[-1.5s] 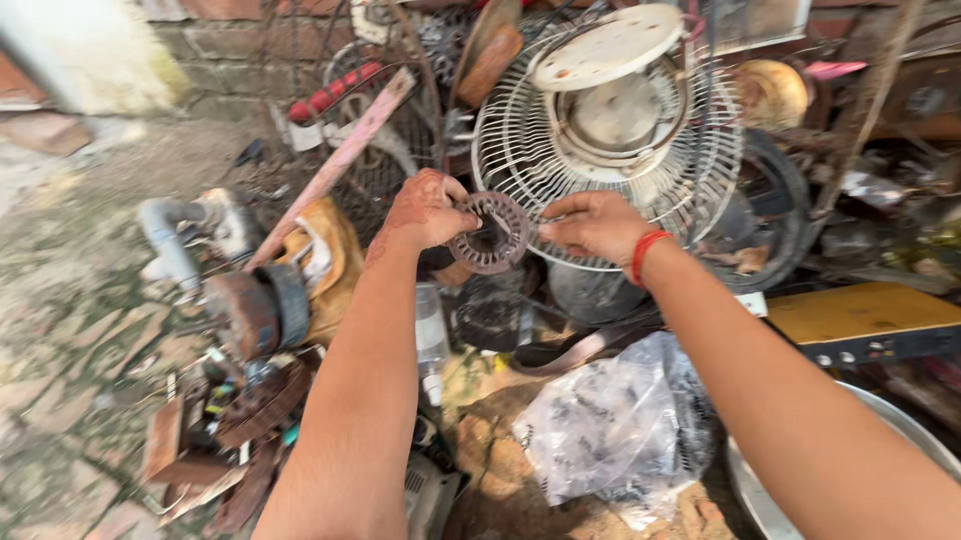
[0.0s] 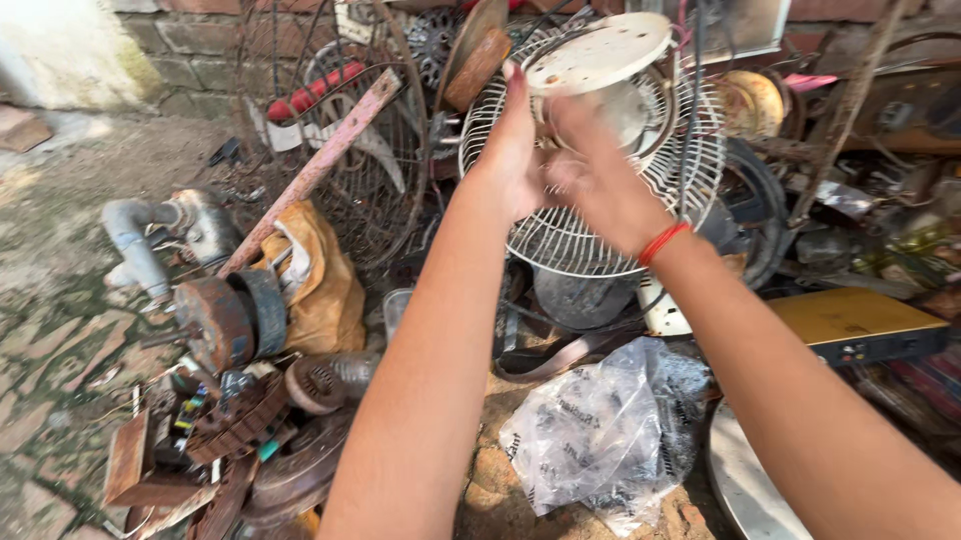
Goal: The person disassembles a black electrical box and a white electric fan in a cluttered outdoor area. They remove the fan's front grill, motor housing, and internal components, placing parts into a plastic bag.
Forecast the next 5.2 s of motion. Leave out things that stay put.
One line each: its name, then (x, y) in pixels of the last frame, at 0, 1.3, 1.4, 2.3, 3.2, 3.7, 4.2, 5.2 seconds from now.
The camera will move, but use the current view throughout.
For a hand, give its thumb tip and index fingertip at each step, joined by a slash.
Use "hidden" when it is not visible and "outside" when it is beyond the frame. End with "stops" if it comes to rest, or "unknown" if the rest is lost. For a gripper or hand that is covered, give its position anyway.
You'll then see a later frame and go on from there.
long black rubber gasket strip: hidden (786, 231) (786, 231) (786, 231) (690, 265) (695, 268) (702, 268) (696, 259)
small brown scrap: (733, 264) (733, 264) (733, 264) (689, 250) hidden hidden hidden hidden
left hand: (512, 66)/(565, 111) (603, 218)/(589, 130) (609, 201)/(590, 121) (622, 190)/(609, 124) (625, 187)/(611, 122) (628, 187)/(613, 123) (627, 186)/(611, 121) (630, 204)/(605, 120)
right hand: (544, 167)/(555, 111) (813, 156)/(816, 145) (822, 165)/(821, 159) (694, 263)/(698, 252) (670, 288)/(681, 259) (678, 287)/(678, 270) (677, 280)/(680, 269) (664, 283)/(682, 260)

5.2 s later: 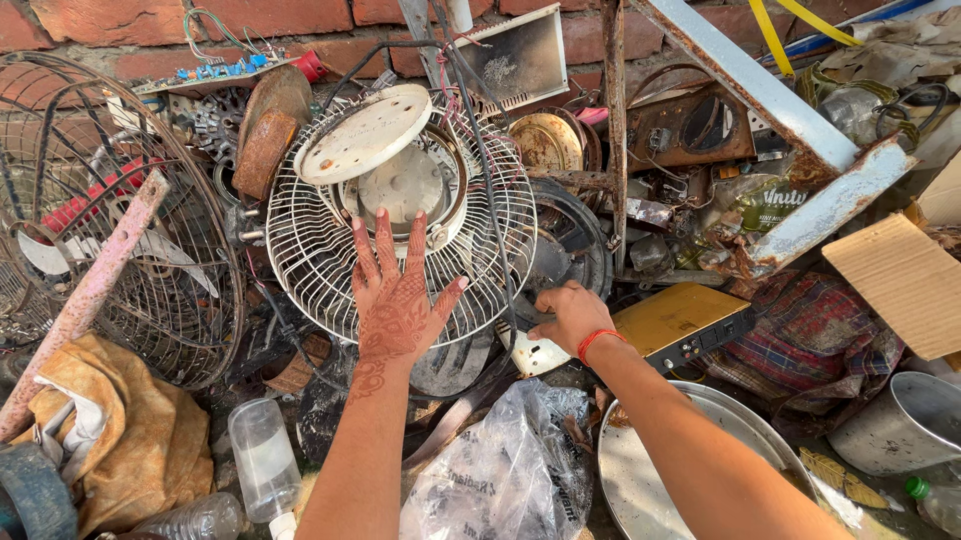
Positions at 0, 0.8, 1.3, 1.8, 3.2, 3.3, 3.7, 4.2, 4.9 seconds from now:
long black rubber gasket strip: (547, 315) (577, 333) (629, 310) (564, 317) (631, 303) (600, 303) (619, 307) stops
right hand: (532, 339)/(542, 312) (558, 338)/(576, 332) (638, 361)/(638, 330) (558, 326)/(546, 312) (617, 281)/(619, 277) (573, 299)/(574, 293) (535, 327)/(535, 324) (537, 322)/(543, 320) (543, 349)/(549, 330)

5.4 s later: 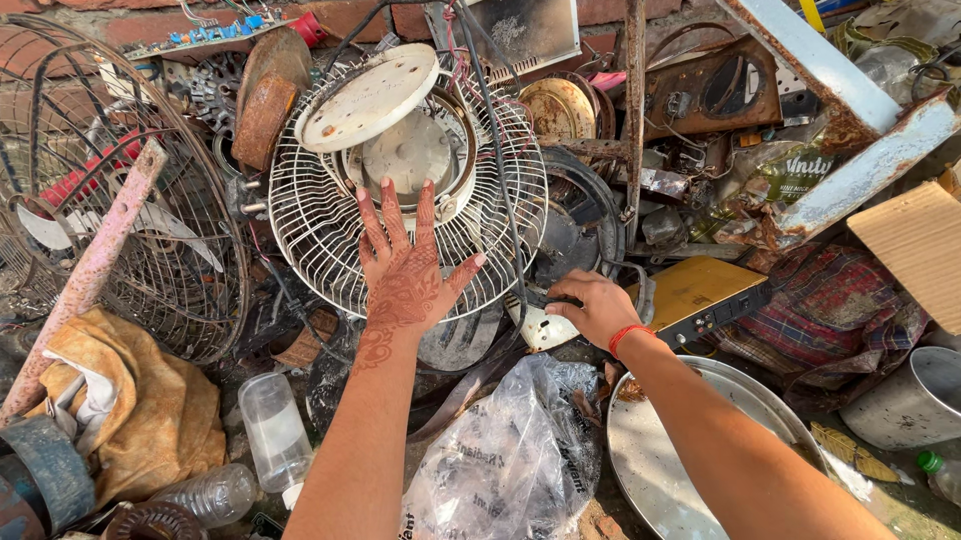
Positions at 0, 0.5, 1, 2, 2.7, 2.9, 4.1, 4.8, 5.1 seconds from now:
long black rubber gasket strip: (634, 270) (636, 272) (634, 272) (632, 269) (632, 271) (632, 269) (639, 269) (609, 264) (609, 266)
right hand: (549, 308)/(552, 295) (553, 308)/(554, 297) (551, 309)/(551, 292) (560, 285)/(556, 280) (550, 309)/(550, 294) (548, 307)/(549, 292) (562, 298)/(564, 290) (623, 244)/(610, 257) (607, 241)/(600, 254)

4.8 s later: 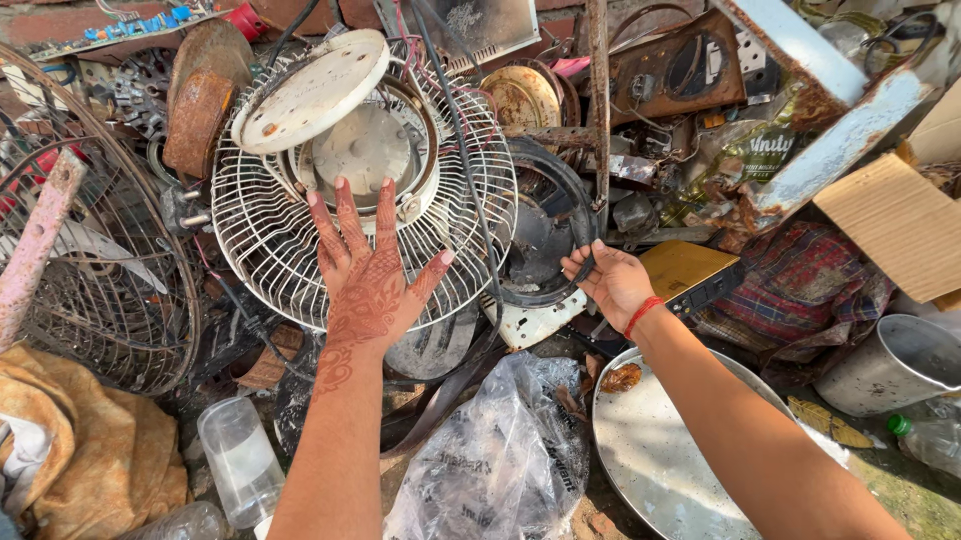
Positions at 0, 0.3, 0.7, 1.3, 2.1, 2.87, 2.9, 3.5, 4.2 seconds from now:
round black appliance base: (535, 222) (535, 222) (535, 222) (535, 222) (552, 257) (551, 242) (550, 241) (558, 250) (562, 250)
long black rubber gasket strip: (586, 262) (587, 264) (595, 275) (605, 287) (624, 308) (631, 320) (631, 317) (626, 307) (604, 315)
left hand: (453, 260)/(386, 183) (451, 262)/(387, 185) (457, 287)/(385, 183) (451, 292)/(379, 185) (522, 295)/(504, 256) (569, 326)/(572, 310) (569, 325)/(572, 309) (548, 283)/(552, 266) (545, 282)/(526, 266)
right hand: (599, 241)/(586, 255) (582, 239)/(576, 253) (571, 244)/(572, 262) (585, 246)/(593, 266) (586, 250)/(593, 276) (581, 256)/(586, 278) (581, 253)/(586, 275) (598, 206)/(580, 222) (598, 319)/(573, 291)

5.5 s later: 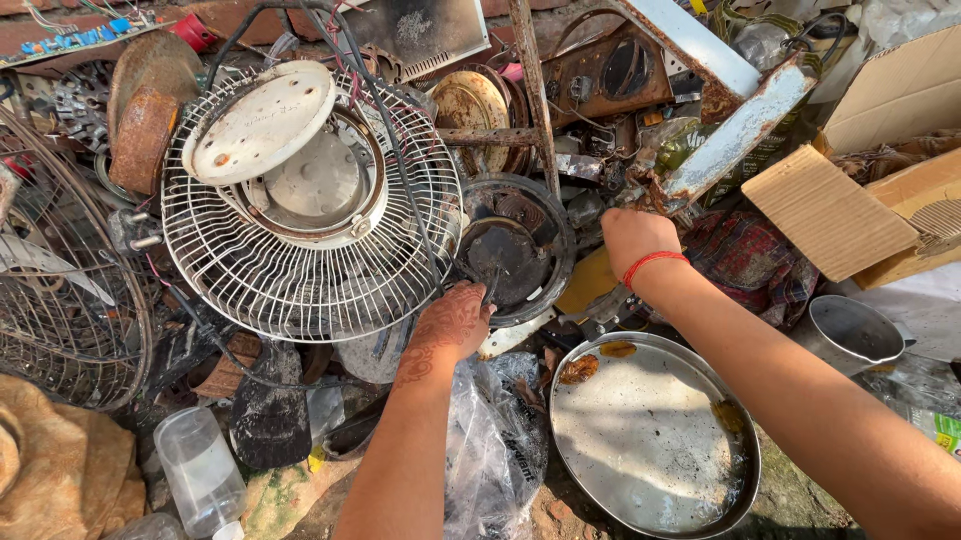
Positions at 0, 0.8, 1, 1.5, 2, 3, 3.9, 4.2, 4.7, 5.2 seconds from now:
long black rubber gasket strip: (611, 305) (626, 368) stops
short black rubber gasket piece: hidden hidden hidden hidden (575, 242) (565, 233) (579, 219) (550, 198) (576, 209) (588, 227)
right hand: (619, 257)/(622, 232) (566, 292)/(555, 277) (567, 290)/(558, 278) (558, 281)/(558, 276) (565, 248)/(558, 243) (565, 234)/(561, 246) (588, 182)/(577, 194) (537, 197)/(549, 200) (570, 246)/(575, 197) (576, 234)/(579, 228)

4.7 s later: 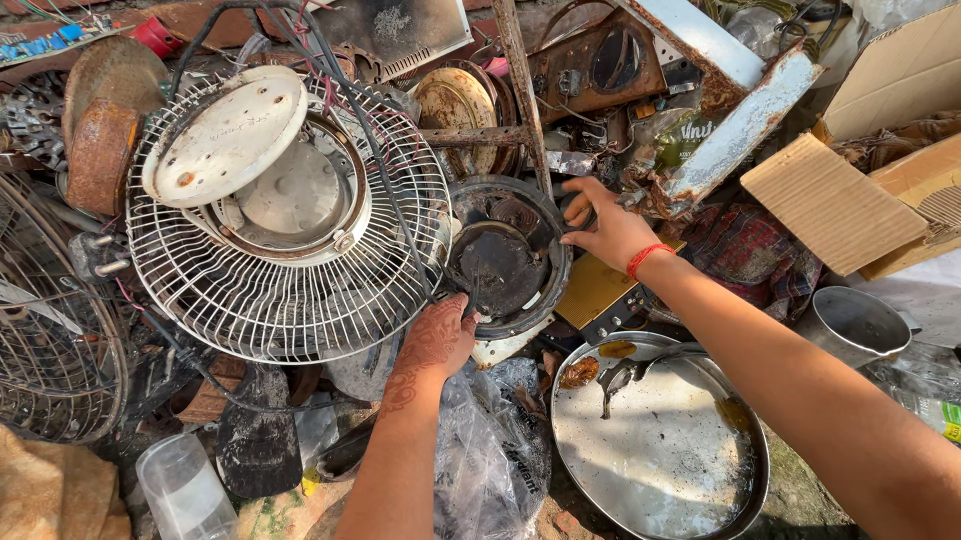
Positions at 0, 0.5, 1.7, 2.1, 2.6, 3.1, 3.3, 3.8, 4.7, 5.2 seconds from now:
short black rubber gasket piece: (568, 202) (582, 221) (580, 208) (586, 210) (560, 221) (567, 211) (575, 193) (578, 222) (553, 172) (537, 160)
left hand: (474, 315)/(463, 300) (477, 313)/(465, 298) (477, 326)/(470, 319) (479, 327)/(471, 310) (478, 330)/(470, 313) (480, 331)/(472, 322) (476, 333)/(470, 326) (477, 322)/(470, 320) stops
right hand: (563, 243)/(566, 189) (569, 229)/(571, 221) (571, 211)/(580, 213) (566, 215)/(581, 208) (581, 233)/(562, 224) (563, 220)/(560, 213) (560, 204)/(564, 205) (571, 224)/(557, 212) (554, 181)/(551, 173) (535, 168)/(532, 160)

